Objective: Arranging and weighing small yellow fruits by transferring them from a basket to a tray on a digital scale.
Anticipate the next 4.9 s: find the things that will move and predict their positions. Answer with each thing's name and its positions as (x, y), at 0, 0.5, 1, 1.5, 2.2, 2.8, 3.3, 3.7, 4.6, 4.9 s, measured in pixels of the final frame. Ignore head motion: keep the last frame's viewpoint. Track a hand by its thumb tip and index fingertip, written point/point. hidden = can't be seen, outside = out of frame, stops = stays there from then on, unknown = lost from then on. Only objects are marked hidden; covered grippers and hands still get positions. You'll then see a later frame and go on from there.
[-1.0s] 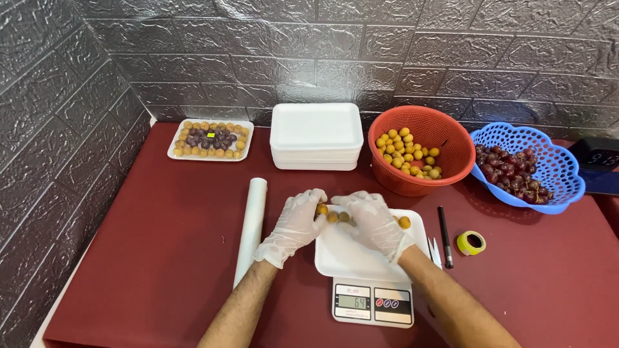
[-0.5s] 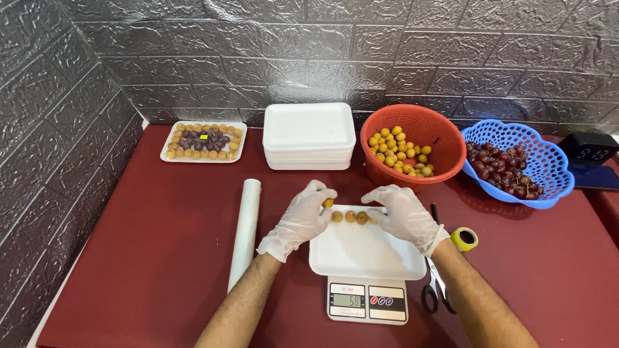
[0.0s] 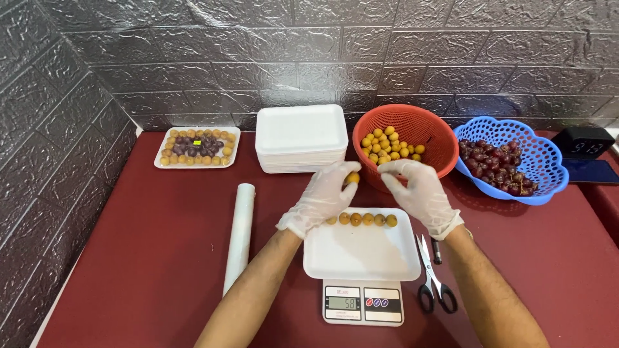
small yellow fruit: (353, 178) (401, 158) hidden hidden hidden hidden hidden hidden hidden hidden
small yellow fruit: hidden hidden hidden hidden hidden hidden hidden (403, 131) (416, 196) (409, 213)
left hand: (353, 184)/(362, 167) (401, 162)/(407, 153) (391, 160)/(393, 156) (391, 154)/(392, 153) (392, 141)/(393, 140) (393, 142)/(389, 129) (394, 137)/(395, 130) (401, 136)/(399, 126) (398, 208)/(400, 199) (393, 232)/(394, 217)
right hand: (384, 177)/(378, 169) (412, 162)/(410, 153) (415, 155)/(410, 150) (411, 150)/(403, 149) (397, 157)/(396, 153) (399, 156)/(400, 154) (404, 137)/(397, 133) (399, 139)/(397, 124) (416, 207)/(413, 186) (411, 222)/(406, 205)

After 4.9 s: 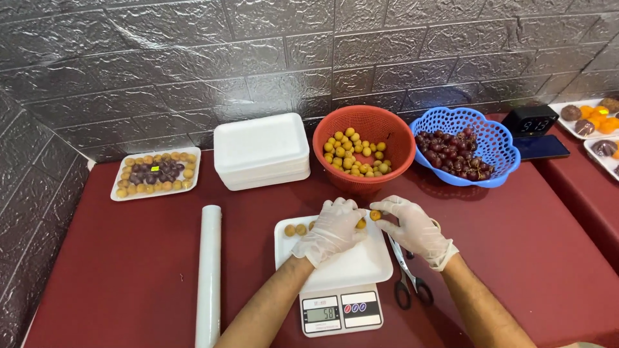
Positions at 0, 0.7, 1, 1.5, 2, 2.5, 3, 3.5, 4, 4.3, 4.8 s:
small yellow fruit: (375, 215) (369, 222) stops
small yellow fruit: hidden hidden hidden hidden hidden hidden hidden hidden hidden (363, 141) (362, 129)
left hand: (363, 234)/(363, 219) (357, 230)/(359, 219) (356, 231)/(357, 220) (354, 231)/(355, 219) (354, 231)/(354, 219) (339, 186)/(338, 176) (356, 140)/(357, 141) (359, 138)/(362, 142) (357, 147)/(359, 146) (356, 146)/(357, 144) (355, 142)/(356, 130)
right hand: (378, 223)/(371, 207) (370, 231)/(365, 216) (369, 232)/(364, 218) (369, 232)/(366, 220) (370, 235)/(365, 219) (384, 201)/(376, 188) (378, 141)/(373, 132) (369, 149)/(368, 147) (370, 154)/(367, 151) (364, 146)/(360, 142) (364, 137)/(360, 125)

